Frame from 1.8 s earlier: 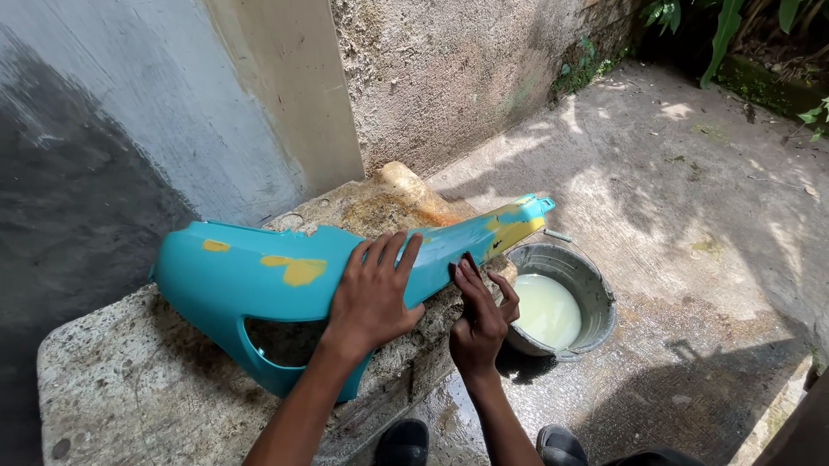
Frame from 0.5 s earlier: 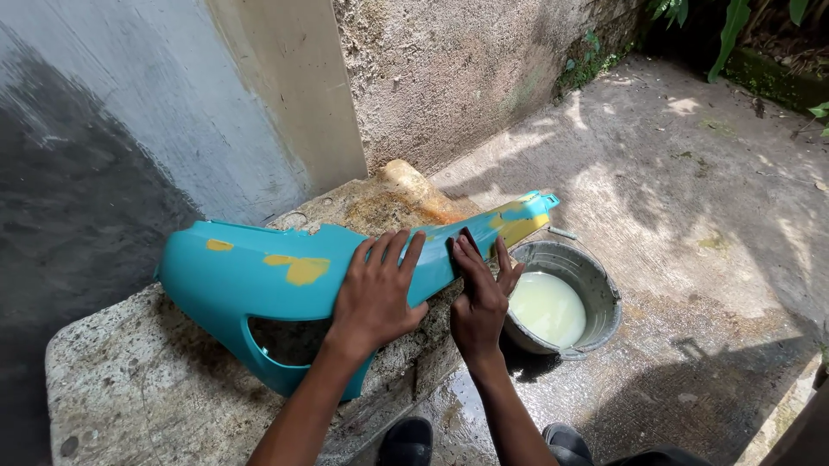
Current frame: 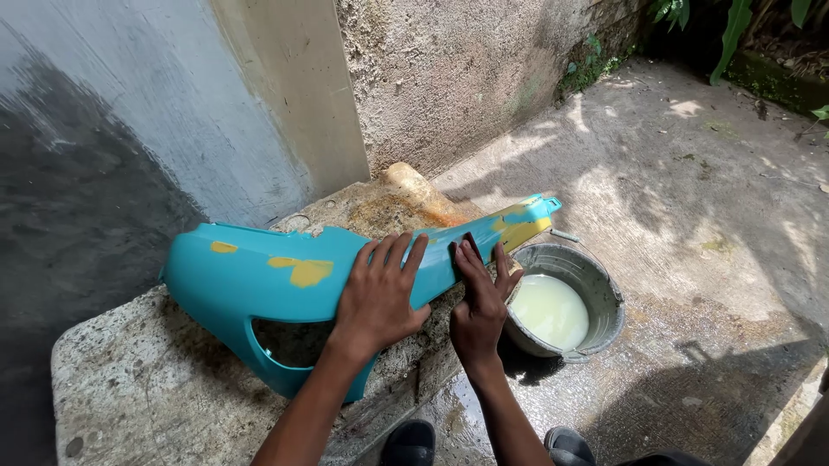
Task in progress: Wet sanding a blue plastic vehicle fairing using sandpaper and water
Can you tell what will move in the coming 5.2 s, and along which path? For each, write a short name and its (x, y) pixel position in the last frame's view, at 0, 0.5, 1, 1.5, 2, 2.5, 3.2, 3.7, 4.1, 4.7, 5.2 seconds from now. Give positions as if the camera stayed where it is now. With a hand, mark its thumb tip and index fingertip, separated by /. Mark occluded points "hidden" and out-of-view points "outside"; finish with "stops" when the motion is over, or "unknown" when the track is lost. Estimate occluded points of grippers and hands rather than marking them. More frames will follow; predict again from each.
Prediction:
dark red folded sandpaper: (466, 247) (465, 247) (468, 254) (472, 259) (473, 249) (471, 246) (480, 263) stops
right hand: (468, 299)/(454, 248) (470, 299)/(452, 249) (470, 302)/(456, 256) (477, 295)/(460, 260) (475, 300)/(460, 251) (475, 295)/(457, 249) (482, 313)/(465, 270) (483, 313)/(468, 269) (482, 316)/(466, 273) (485, 302)/(468, 266) (481, 312)/(465, 270)

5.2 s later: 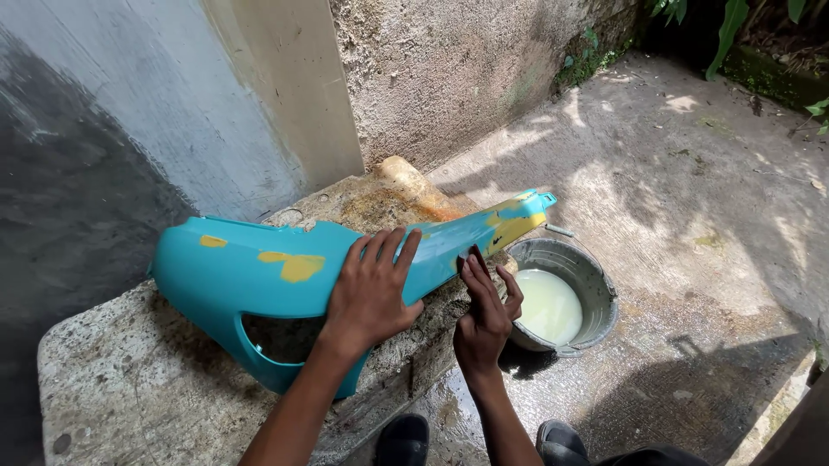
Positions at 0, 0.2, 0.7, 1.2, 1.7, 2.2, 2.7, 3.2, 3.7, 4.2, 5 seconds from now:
dark red folded sandpaper: (473, 258) (467, 237) (492, 287) (475, 270) (471, 251) (467, 260) (473, 256) (483, 247) (491, 242) (485, 240) (468, 251)
right hand: (475, 309)/(458, 266) (475, 285)/(456, 240) (472, 303)/(500, 272) (460, 294)/(463, 265) (469, 276)/(459, 253) (469, 285)/(457, 272) (479, 277)/(464, 265) (490, 269)/(474, 255) (494, 263)/(480, 251) (486, 263)/(473, 247) (472, 277)/(459, 261)

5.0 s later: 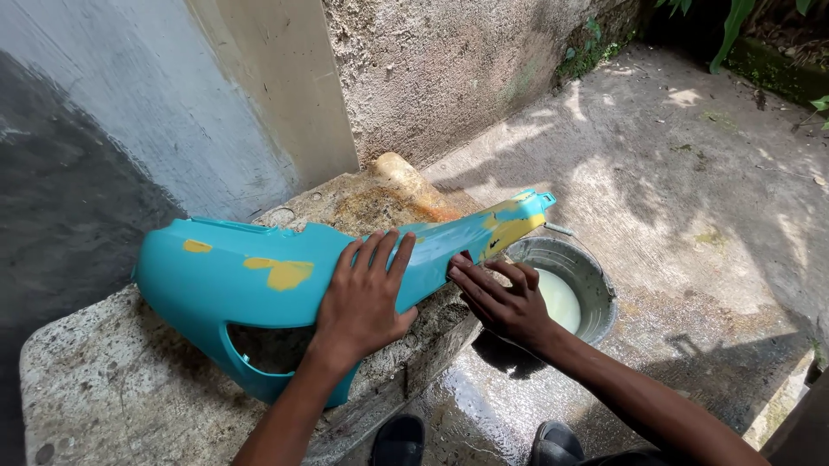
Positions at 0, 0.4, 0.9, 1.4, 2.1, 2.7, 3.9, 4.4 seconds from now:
right hand: (464, 287)/(450, 271) (450, 297)/(435, 280) (457, 290)/(442, 277) (461, 286)/(444, 269) (464, 275)/(451, 254) (444, 296)/(428, 278) (462, 278)/(443, 261) (452, 291)/(433, 275)

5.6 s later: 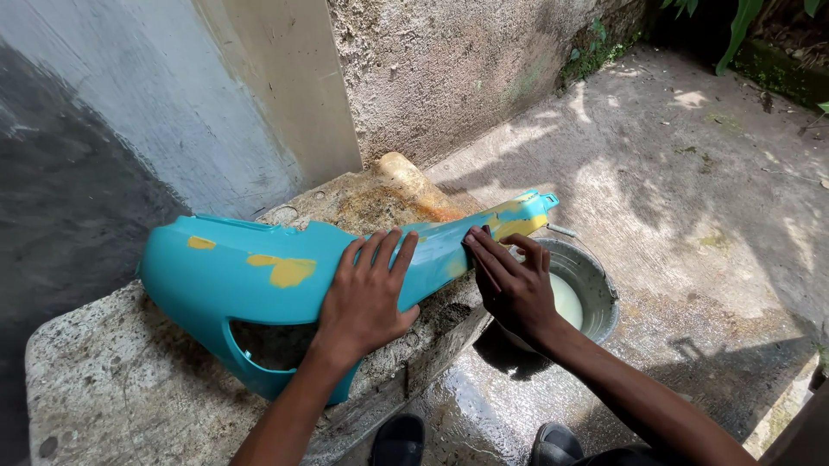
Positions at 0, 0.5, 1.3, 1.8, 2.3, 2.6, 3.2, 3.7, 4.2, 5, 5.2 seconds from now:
dark red folded sandpaper: (479, 236) (473, 242) (478, 235) (473, 243) (463, 255) (482, 238) (462, 262) (457, 271) (459, 269) (509, 205) (484, 221)
right hand: (483, 258)/(467, 238) (475, 265)/(460, 246) (485, 256)/(466, 238) (475, 268)/(459, 248) (466, 281)/(449, 264) (487, 260)/(472, 240) (465, 287)/(448, 270) (459, 297)/(441, 281) (463, 295)/(444, 280) (511, 220)/(497, 201) (489, 233)/(470, 222)

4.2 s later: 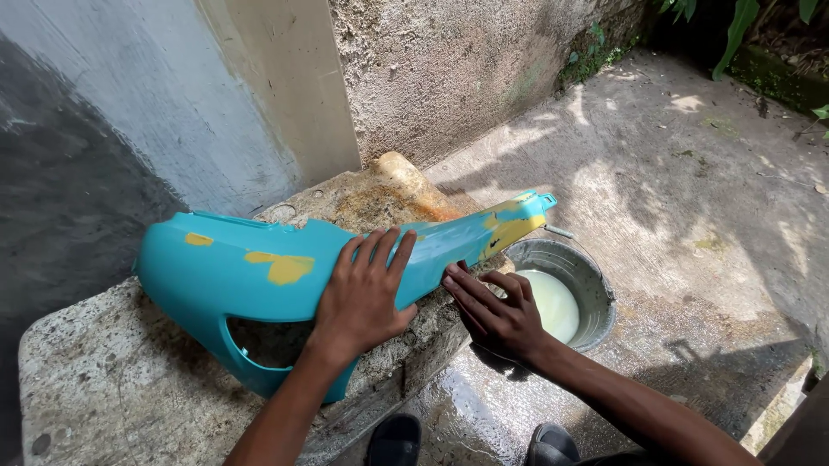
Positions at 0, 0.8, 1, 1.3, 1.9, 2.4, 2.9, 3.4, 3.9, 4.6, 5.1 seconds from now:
dark red folded sandpaper: (457, 269) (509, 206) (483, 221) (482, 255) (474, 282) (486, 281) (487, 278) (488, 282) (487, 284) (452, 303) (454, 302)
right hand: (462, 296)/(443, 280) (510, 220)/(496, 201) (488, 233)/(469, 222) (480, 266)/(467, 254) (468, 285)/(456, 270) (480, 287)/(468, 265) (482, 289)/(471, 263) (480, 292)/(470, 265) (481, 295)/(471, 266) (450, 312)/(429, 286) (449, 319)/(436, 288)

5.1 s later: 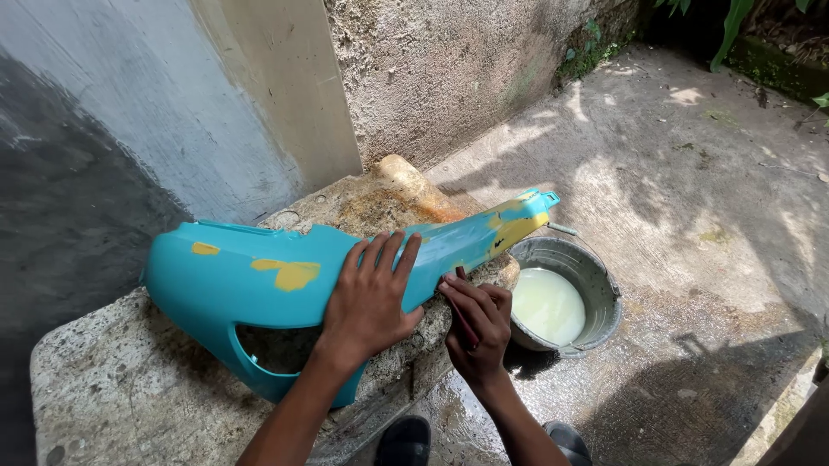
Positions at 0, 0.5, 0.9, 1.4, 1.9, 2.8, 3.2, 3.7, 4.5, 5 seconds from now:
dark red folded sandpaper: (460, 300) (466, 296) (460, 298) (457, 301) (461, 299) (465, 294) (462, 297) (466, 272) (473, 256) (469, 264)
right hand: (455, 317)/(442, 286) (463, 309)/(443, 282) (456, 313)/(437, 284) (450, 320)/(438, 288) (456, 307)/(437, 286) (460, 309)/(441, 279) (458, 312)/(442, 281) (440, 307)/(456, 272) (456, 284)/(464, 253) (453, 290)/(460, 259)

